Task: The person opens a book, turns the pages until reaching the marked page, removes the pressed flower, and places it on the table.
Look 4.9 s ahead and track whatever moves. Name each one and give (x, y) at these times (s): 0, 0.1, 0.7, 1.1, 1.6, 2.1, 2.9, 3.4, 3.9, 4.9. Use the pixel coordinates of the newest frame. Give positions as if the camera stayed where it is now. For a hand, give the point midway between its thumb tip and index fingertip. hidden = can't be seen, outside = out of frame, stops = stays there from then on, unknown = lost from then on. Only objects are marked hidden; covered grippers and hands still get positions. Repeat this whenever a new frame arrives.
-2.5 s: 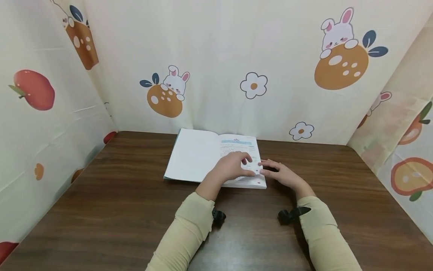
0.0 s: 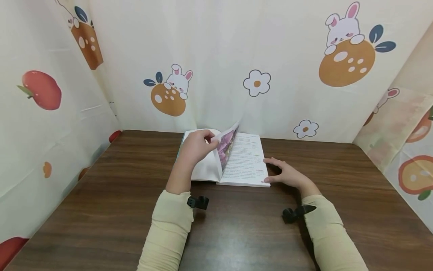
left hand: (215, 142) (211, 143) (189, 150) (177, 161) (172, 176) (172, 178) (180, 170) (181, 171) (208, 153) (256, 164)

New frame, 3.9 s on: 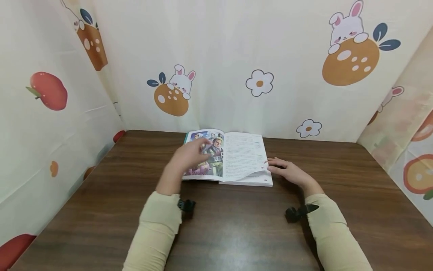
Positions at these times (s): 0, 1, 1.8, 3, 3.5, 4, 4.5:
left hand: (211, 152) (259, 164) (248, 145) (197, 148) (186, 155) (179, 162) (178, 177)

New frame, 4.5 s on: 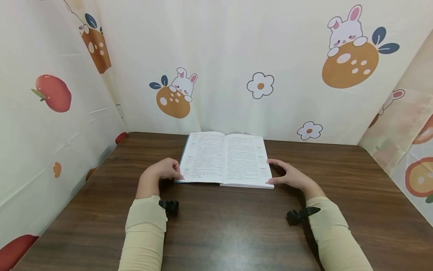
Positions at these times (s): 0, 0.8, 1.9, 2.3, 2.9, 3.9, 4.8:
left hand: (179, 178) (223, 171) (239, 170) (266, 174) (267, 172) (247, 146) (192, 151)

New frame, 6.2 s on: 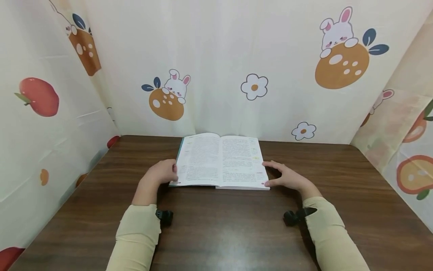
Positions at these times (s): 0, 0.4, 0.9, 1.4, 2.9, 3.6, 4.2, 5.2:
left hand: (177, 176) (219, 170) (219, 169) (221, 168) (263, 175) (261, 169) (231, 151) (171, 173)

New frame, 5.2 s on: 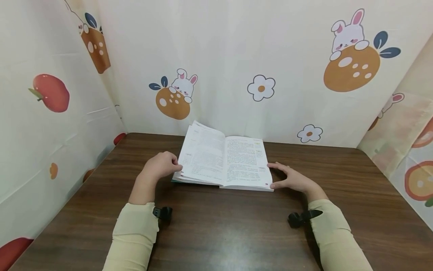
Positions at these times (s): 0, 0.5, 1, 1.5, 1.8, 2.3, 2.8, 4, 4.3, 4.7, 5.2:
left hand: (177, 171) (177, 181) (220, 171) (227, 175) (226, 176) (225, 176) (261, 174) (247, 152) (224, 145) (199, 148) (180, 164)

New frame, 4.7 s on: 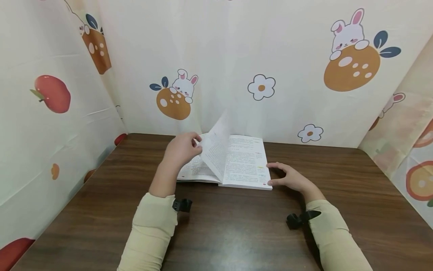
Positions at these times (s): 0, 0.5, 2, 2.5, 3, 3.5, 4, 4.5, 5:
left hand: (200, 146) (181, 161) (183, 175) (183, 173) (192, 158) (260, 171) (266, 178) (265, 176) (264, 172)

